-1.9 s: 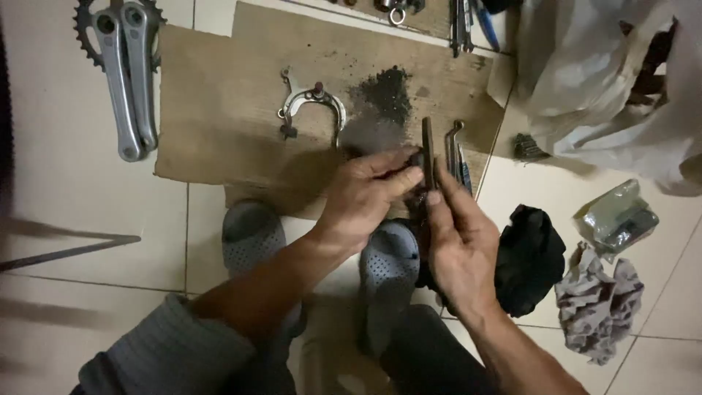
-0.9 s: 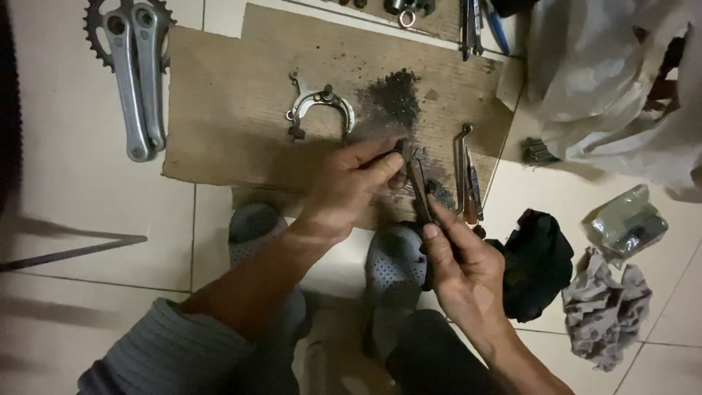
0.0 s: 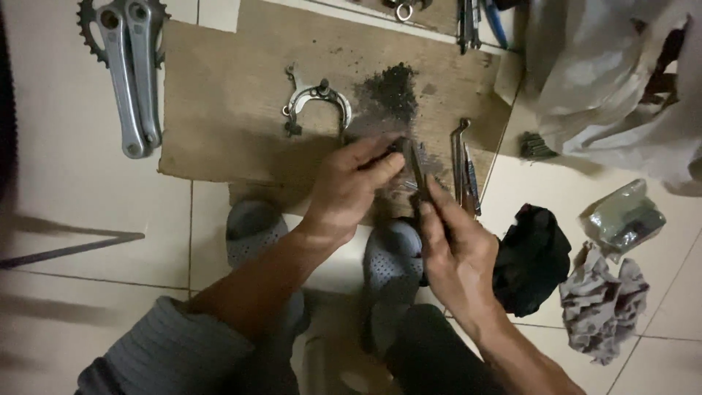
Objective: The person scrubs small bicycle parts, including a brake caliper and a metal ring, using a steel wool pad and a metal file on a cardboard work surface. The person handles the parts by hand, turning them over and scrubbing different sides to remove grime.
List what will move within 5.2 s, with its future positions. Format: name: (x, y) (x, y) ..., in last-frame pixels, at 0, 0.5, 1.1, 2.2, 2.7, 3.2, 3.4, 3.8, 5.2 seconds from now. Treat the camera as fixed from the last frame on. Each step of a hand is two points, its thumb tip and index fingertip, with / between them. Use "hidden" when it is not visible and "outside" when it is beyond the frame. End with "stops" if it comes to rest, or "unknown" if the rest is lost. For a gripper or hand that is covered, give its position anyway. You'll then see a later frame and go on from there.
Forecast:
flat metal file: (419, 179) (424, 191) (439, 177) (419, 167) (421, 179) (423, 174) (424, 172) (423, 175) (431, 175)
small dark brake pad: (398, 147) (399, 133) (400, 142) (403, 157) (402, 154) (405, 161) (407, 167) (403, 167) (401, 168)
left hand: (399, 159)/(404, 141) (394, 140)/(396, 121) (395, 146)/(399, 128) (400, 163)/(404, 144) (403, 156)/(407, 141) (400, 159)/(398, 151) (408, 163)/(404, 155) (414, 169)/(412, 156) (410, 174)/(400, 158)
right hand: (427, 211)/(431, 180) (432, 229)/(442, 199) (445, 207)/(449, 180) (426, 193)/(428, 166) (429, 204)/(429, 181) (431, 203)/(434, 176) (424, 206)/(427, 182) (424, 207)/(424, 185) (437, 209)/(442, 173)

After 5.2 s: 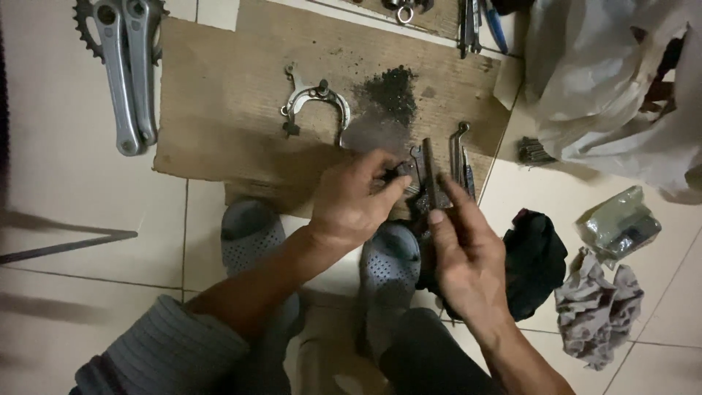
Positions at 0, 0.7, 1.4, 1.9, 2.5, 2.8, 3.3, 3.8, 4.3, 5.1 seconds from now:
flat metal file: (430, 178) (385, 182) (382, 187) (372, 197) (403, 193) (415, 184) (483, 186) (483, 170) stops
small dark brake pad: (399, 170) (394, 174) (395, 181) (395, 182) (391, 173) (392, 176) (374, 178) (375, 184) (395, 184) (405, 185)
steel wool pad: (423, 200) (423, 200) (423, 200) (423, 200) (423, 200) (423, 200) (423, 200) (435, 207) (435, 201) (435, 185)
left hand: (409, 176)/(398, 160) (402, 180)/(394, 166) (402, 189)/(390, 179) (392, 193)/(386, 178) (398, 179)/(385, 169) (401, 180)/(391, 170) (384, 186)/(374, 168) (385, 186)/(382, 172) (393, 201)/(398, 178) (416, 194)/(417, 162)
right hand: (435, 212)/(441, 176) (427, 224)/(431, 192) (420, 225)/(425, 194) (412, 223)/(410, 191) (411, 219)/(413, 193) (411, 217)/(415, 189) (474, 203)/(485, 189) (413, 223)/(439, 191) (415, 209)/(425, 183) (428, 190)/(437, 164)

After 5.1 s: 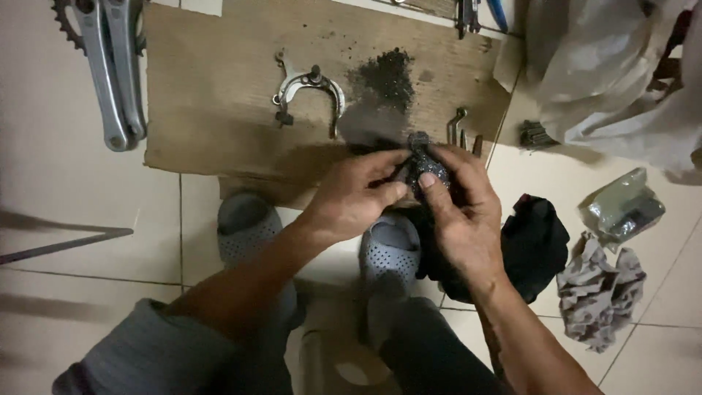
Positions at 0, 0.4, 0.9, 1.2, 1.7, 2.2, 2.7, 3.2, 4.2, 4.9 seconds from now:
small dark brake pad: (401, 172) (392, 178) (399, 187) (397, 186) (404, 171) (398, 149) (396, 147) (395, 150) (403, 167) (398, 162)
steel wool pad: (428, 171) (434, 176) (425, 196) (422, 197) (450, 133) (425, 155) (418, 171) (410, 185) (447, 150) (428, 172)
left hand: (412, 182)/(413, 148) (406, 195)/(399, 154) (408, 205)/(414, 164) (404, 196)/(412, 164) (410, 189)/(416, 139) (407, 161)/(409, 123) (392, 150)/(390, 130) (392, 151)/(389, 135) (399, 169)/(406, 147) (392, 159)/(403, 141)
right hand: (425, 177)/(433, 149) (426, 184)/(435, 160) (410, 196)/(417, 184) (406, 197)/(414, 184) (426, 141)/(439, 126) (416, 176)/(438, 124) (411, 184)/(430, 146) (398, 192)/(409, 159) (423, 144)/(433, 132) (415, 174)/(421, 157)

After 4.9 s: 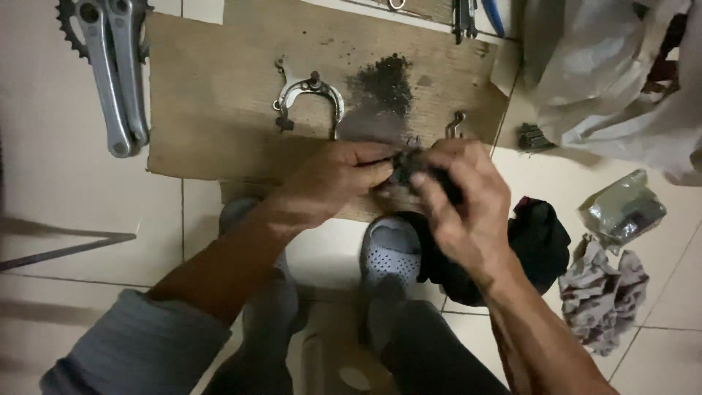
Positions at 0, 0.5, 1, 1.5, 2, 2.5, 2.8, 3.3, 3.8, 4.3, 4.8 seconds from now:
steel wool pad: (422, 172) (432, 178) (424, 193) (449, 152) (418, 168) (422, 185) (425, 173) (428, 169) (430, 178) (441, 164) (418, 172)
right hand: (414, 176)/(419, 159) (411, 168)/(412, 162) (407, 185)/(410, 177) (433, 144)/(441, 133) (411, 171)/(417, 142) (400, 173)/(402, 166) (408, 167)/(409, 161) (423, 155)/(423, 155) (413, 164)/(412, 166) (438, 155)/(437, 145) (406, 168)/(412, 147)

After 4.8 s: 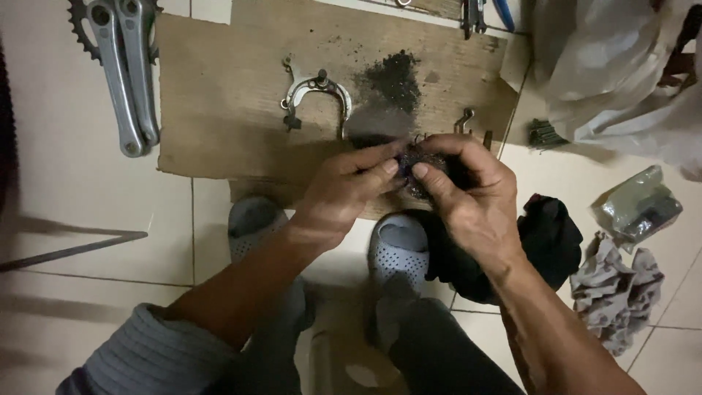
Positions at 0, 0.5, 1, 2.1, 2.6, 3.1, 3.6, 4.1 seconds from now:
steel wool pad: (426, 171) (421, 181) (439, 172) (433, 178) (438, 178) (441, 177) (439, 188) (444, 193)
left hand: (402, 159)/(409, 137) (387, 159)/(398, 155) (390, 150)/(396, 153) (396, 163)/(400, 152) (401, 171)/(408, 159) (408, 170)/(412, 159) (413, 167)/(407, 144) (408, 171)/(416, 166)
right hand: (414, 167)/(419, 146) (415, 170)/(413, 154) (433, 154)/(430, 149) (427, 156)/(430, 145) (440, 160)/(438, 147) (432, 158)/(429, 155) (437, 167)/(437, 154) (429, 175)/(430, 171)

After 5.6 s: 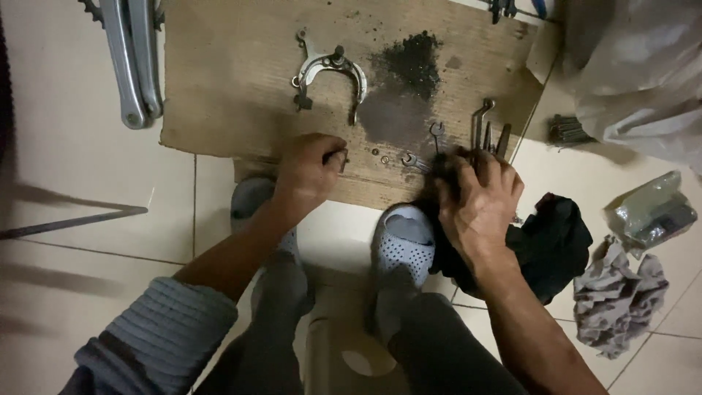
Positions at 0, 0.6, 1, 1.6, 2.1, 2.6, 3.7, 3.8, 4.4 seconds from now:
steel wool pad: (450, 176) (438, 180) (443, 182) (466, 194) (475, 194) (487, 196) (454, 144) (456, 158) (457, 150)
small metal ring: (375, 151) hidden hidden hidden hidden hidden (429, 158) (420, 153) (426, 155)
left hand: (345, 148)/(344, 142) (372, 163)/(382, 152) (375, 157)/(372, 160) (370, 161)/(371, 163) (368, 167)/(365, 169) (383, 166)/(377, 162) (432, 158)/(428, 161) (424, 153)/(421, 153) (423, 158)/(430, 144)
right hand: (438, 180)/(456, 161) (438, 182)/(443, 172) (439, 182)/(444, 177) (471, 196)/(481, 188) (499, 185)/(511, 181) (479, 214)/(502, 184) (447, 140)/(452, 127) (452, 162)/(460, 141) (458, 148)/(460, 128)

